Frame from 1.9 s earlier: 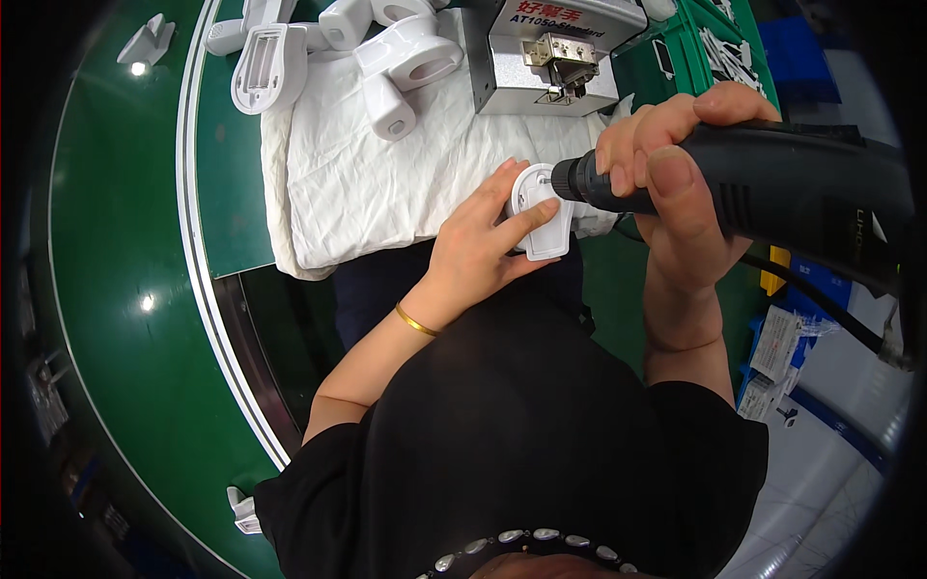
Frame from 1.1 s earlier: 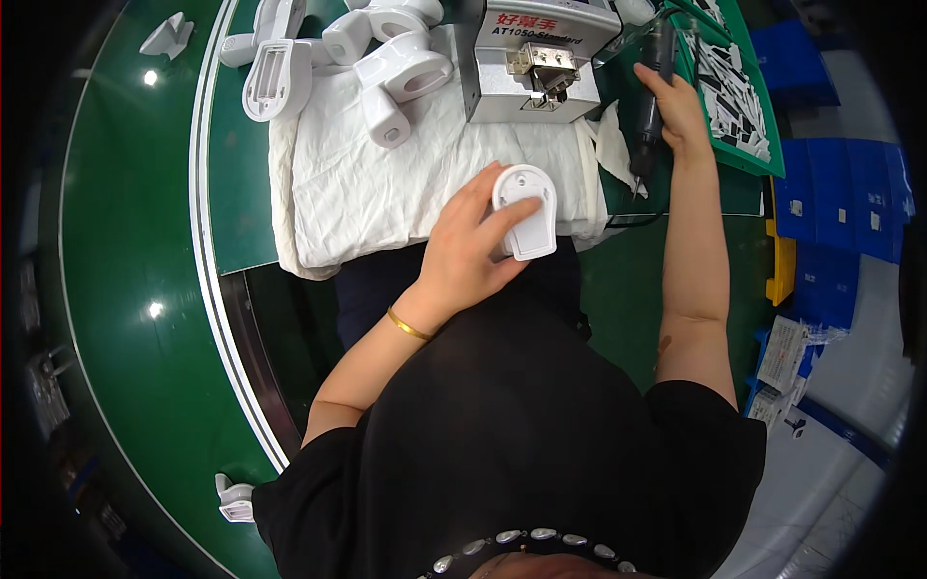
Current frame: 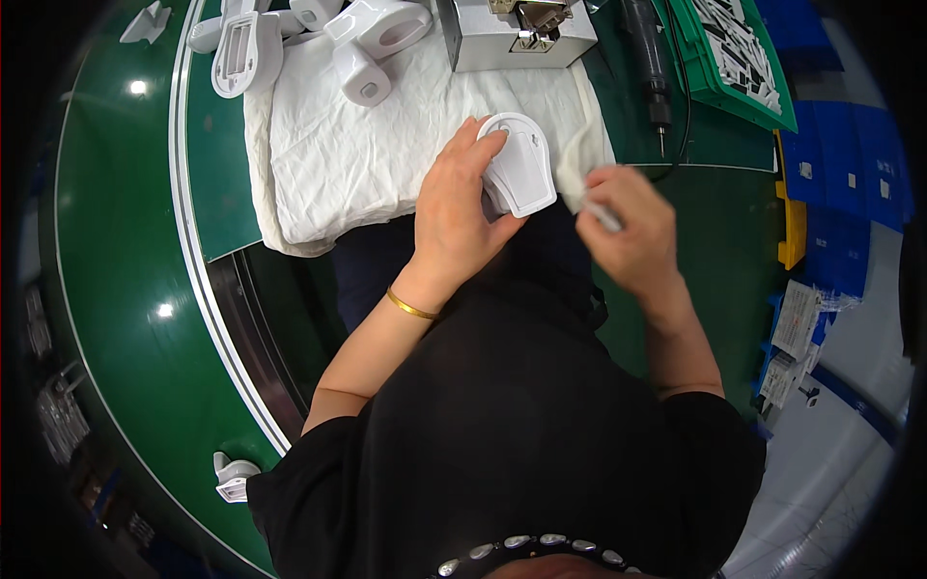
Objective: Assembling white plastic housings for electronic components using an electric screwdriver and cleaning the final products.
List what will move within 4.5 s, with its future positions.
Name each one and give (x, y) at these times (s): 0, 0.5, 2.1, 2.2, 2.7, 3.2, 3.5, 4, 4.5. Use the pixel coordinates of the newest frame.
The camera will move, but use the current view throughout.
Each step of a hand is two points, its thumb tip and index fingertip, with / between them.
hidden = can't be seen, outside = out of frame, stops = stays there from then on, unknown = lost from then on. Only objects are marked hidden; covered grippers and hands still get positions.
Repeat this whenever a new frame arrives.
small white wiping cloth: (587, 195) (557, 213) (561, 211) (554, 210) (515, 123) (597, 103) (624, 81) stops
white plastic housing: (516, 165) (512, 164) (512, 162) (511, 161) (515, 164) (511, 161) (476, 149) (203, 135) (118, 167)
left hand: (517, 208)/(499, 135) (513, 204)/(496, 132) (514, 205)/(493, 127) (513, 206)/(491, 126) (513, 208)/(470, 151) (523, 198)/(474, 155) (514, 214)/(421, 149) (219, 163)/(174, 146) (147, 255)/(101, 272)
right hand: (587, 207)/(590, 192) (539, 209)/(541, 196) (556, 207)/(553, 196) (542, 205)/(541, 192) (506, 118)/(505, 113) (586, 96)/(588, 80) (559, 181)/(548, 133) (397, 165)/(367, 103) (478, 169)/(452, 145)

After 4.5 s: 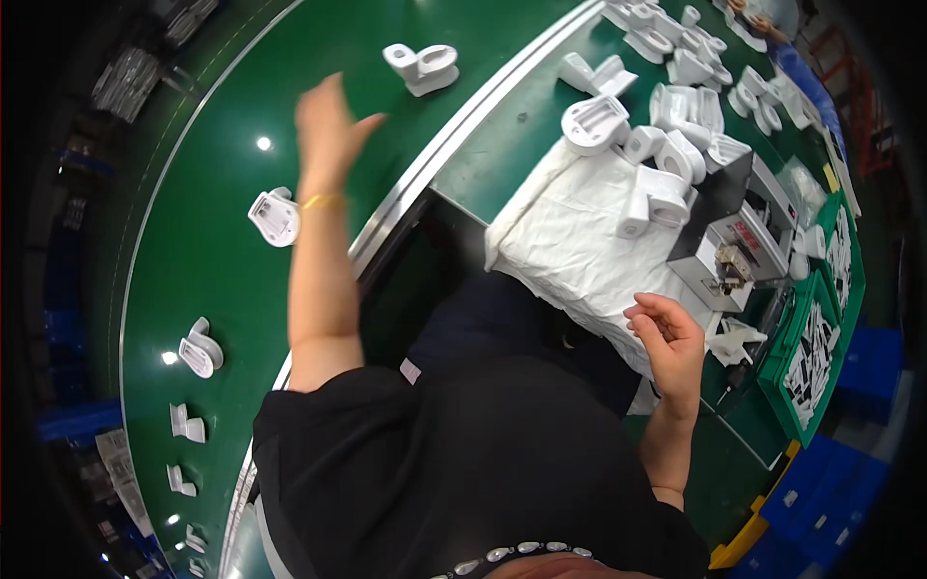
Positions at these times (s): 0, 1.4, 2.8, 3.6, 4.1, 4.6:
black electric screwdriver: (765, 330) (765, 330) (765, 330) (765, 330) (765, 331) (802, 300)
white plastic housing: (275, 217) (677, 297) (673, 327) (661, 343) (636, 338) (635, 342)
flat white battery cover: hidden (736, 327) (653, 334) (643, 347) (624, 343) (624, 349)
left hand: (374, 117)/(337, 75) (656, 216)/(673, 261) (659, 349)/(673, 275) (623, 366)/(671, 317) (600, 359)/(646, 340) (601, 365)/(646, 347)
right hand: (635, 318)/(634, 294) (748, 331)/(767, 317) (672, 332)/(707, 285) (687, 328)/(699, 296) (760, 314)/(771, 317) (819, 305)/(841, 281)

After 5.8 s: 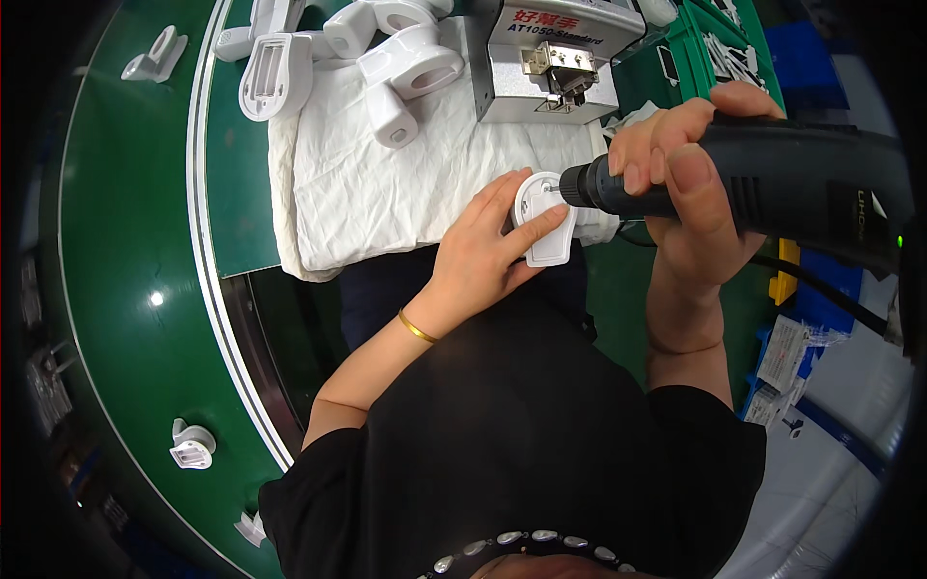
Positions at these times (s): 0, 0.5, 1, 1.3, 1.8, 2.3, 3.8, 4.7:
black electric screwdriver: (746, 177) (735, 173) (710, 104) (676, 107) (656, 86) (623, 89) (682, 101) (682, 101)
white plastic housing: (545, 219) (542, 217) (559, 213) (246, 169) (106, 161) stops
white plastic housing: (191, 444) (191, 444) (191, 444) (191, 444) (191, 444) (189, 482) (490, 164) (514, 184)
flat white battery cover: (547, 229) (548, 230) (544, 215) hidden hidden hidden (150, 2) hidden
flat white battery cover: hidden hidden hidden hidden hidden hidden (575, 167) (539, 211)
left hand: (534, 260)/(566, 212) (535, 264)/(566, 211) (527, 260)/(563, 246) (276, 189)/(235, 169) (157, 292)/(119, 294) (177, 446)/(161, 424) (465, 112)/(500, 113) (528, 214)/(520, 131)
right hand: (677, 157)/(708, 63) (614, 168)/(659, 93) (694, 67)/(695, 70) (652, 77)/(655, 80) (641, 60)/(643, 59) (614, 58)/(615, 54) (581, 166)/(580, 120) (549, 182)/(561, 88)

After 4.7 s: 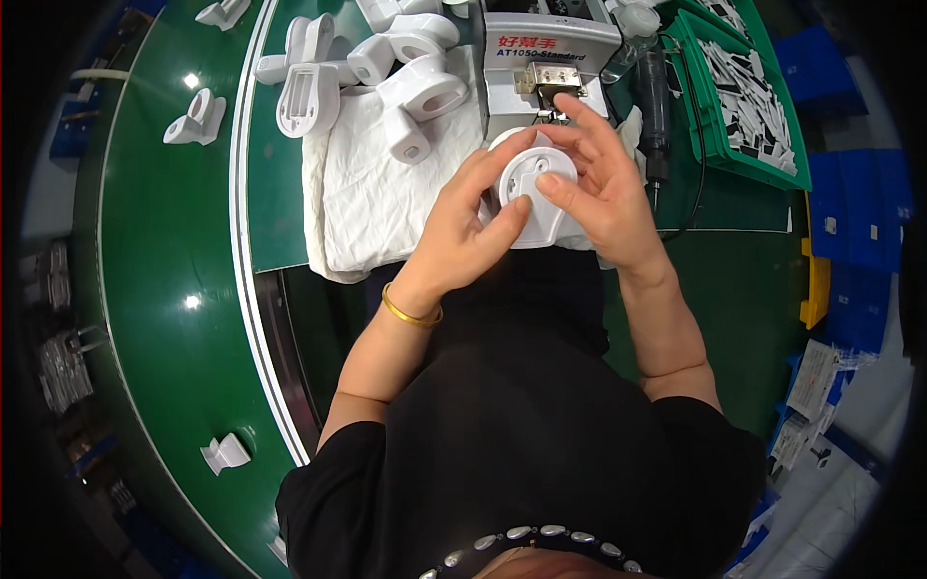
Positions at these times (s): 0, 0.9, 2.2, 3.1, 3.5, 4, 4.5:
black electric screwdriver: (653, 109) (712, 104) (628, 196) (679, 109) (668, 111) (669, 115) (659, 103)
white plastic housing: (533, 191) (532, 224) (546, 227) (545, 218) (458, 185) (157, 216) (162, 168)
white plastic housing: (225, 453) (225, 453) (225, 453) (225, 453) (225, 453) (225, 453) (202, 380)
flat white battery cover: (536, 204) (534, 234) (539, 239) (535, 228) hidden hidden hidden
left hand: (526, 206)/(522, 135) (542, 271)/(543, 209) (533, 268)/(550, 221) (529, 259)/(563, 233) (392, 206)/(390, 175) (211, 177)/(194, 192) (186, 364)/(180, 366)
right hand: (543, 177)/(560, 98) (710, 64)/(697, 45) (566, 173)/(599, 108) (668, 78)/(673, 63) (651, 89)/(657, 83) (657, 85)/(684, 71) (746, 86)/(755, 89)

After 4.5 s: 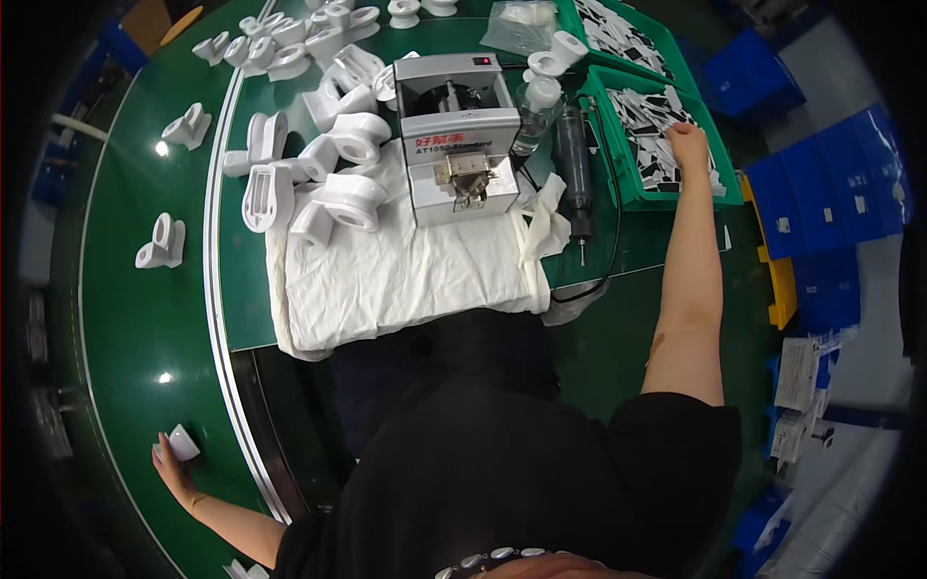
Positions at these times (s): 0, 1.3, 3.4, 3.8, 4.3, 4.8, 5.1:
black electric screwdriver: (575, 166) (575, 166) (611, 150) (463, 120) (525, 186) (547, 260) (528, 254)
white plastic housing: (181, 443) (441, 271) (469, 310) (472, 309) (478, 307) (485, 308) (485, 308)
flat white battery cover: hidden (534, 205) (466, 320) stops
left hand: (161, 434)/(155, 437) (475, 327)/(391, 205) (471, 349)/(469, 305) stops
right hand: (660, 124)/(670, 124) (558, 199)/(550, 167) (609, 119)/(593, 92) (425, 111)/(461, 34) (477, 185)/(479, 110) (462, 270)/(494, 189) (446, 279)/(462, 214)

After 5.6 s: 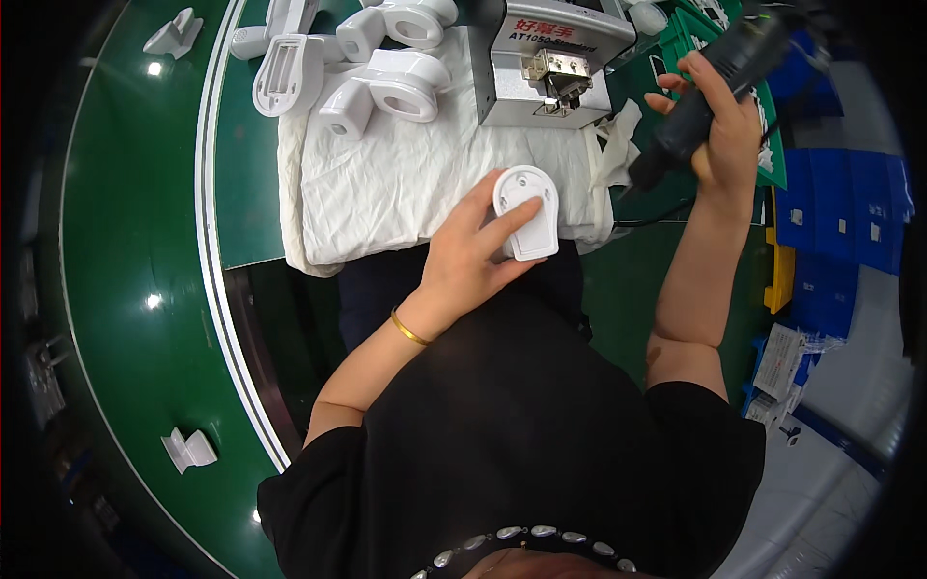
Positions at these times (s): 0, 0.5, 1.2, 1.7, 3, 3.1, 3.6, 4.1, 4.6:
black electric screwdriver: (710, 98) (667, 126) stops
small white wiping cloth: (616, 145) (613, 149) (554, 250) (549, 250) (635, 119) stops
white plastic housing: (526, 213) (524, 212) (527, 215) (528, 217) (475, 198) (458, 191) (130, 216) (134, 201) (134, 201)
white plastic housing: (188, 449) (188, 449) (188, 449) (188, 449) (188, 449) (188, 449) (188, 449) (188, 449) (140, 358)
left hand: (529, 254)/(538, 202) (532, 251)/(534, 200) (524, 253)/(539, 205) (524, 256)/(500, 165) (476, 217)/(387, 129) (463, 224)/(378, 127) (153, 214)/(135, 229) (146, 372)/(125, 385) (131, 348)/(126, 350)
right hand: (695, 60)/(687, 54) (630, 117)/(638, 107) (550, 255)/(558, 252) (545, 260)/(556, 256) (509, 260)/(514, 182) (493, 253)/(497, 174) (453, 220)/(419, 166) (517, 192)/(500, 168) (689, 77)/(682, 72)

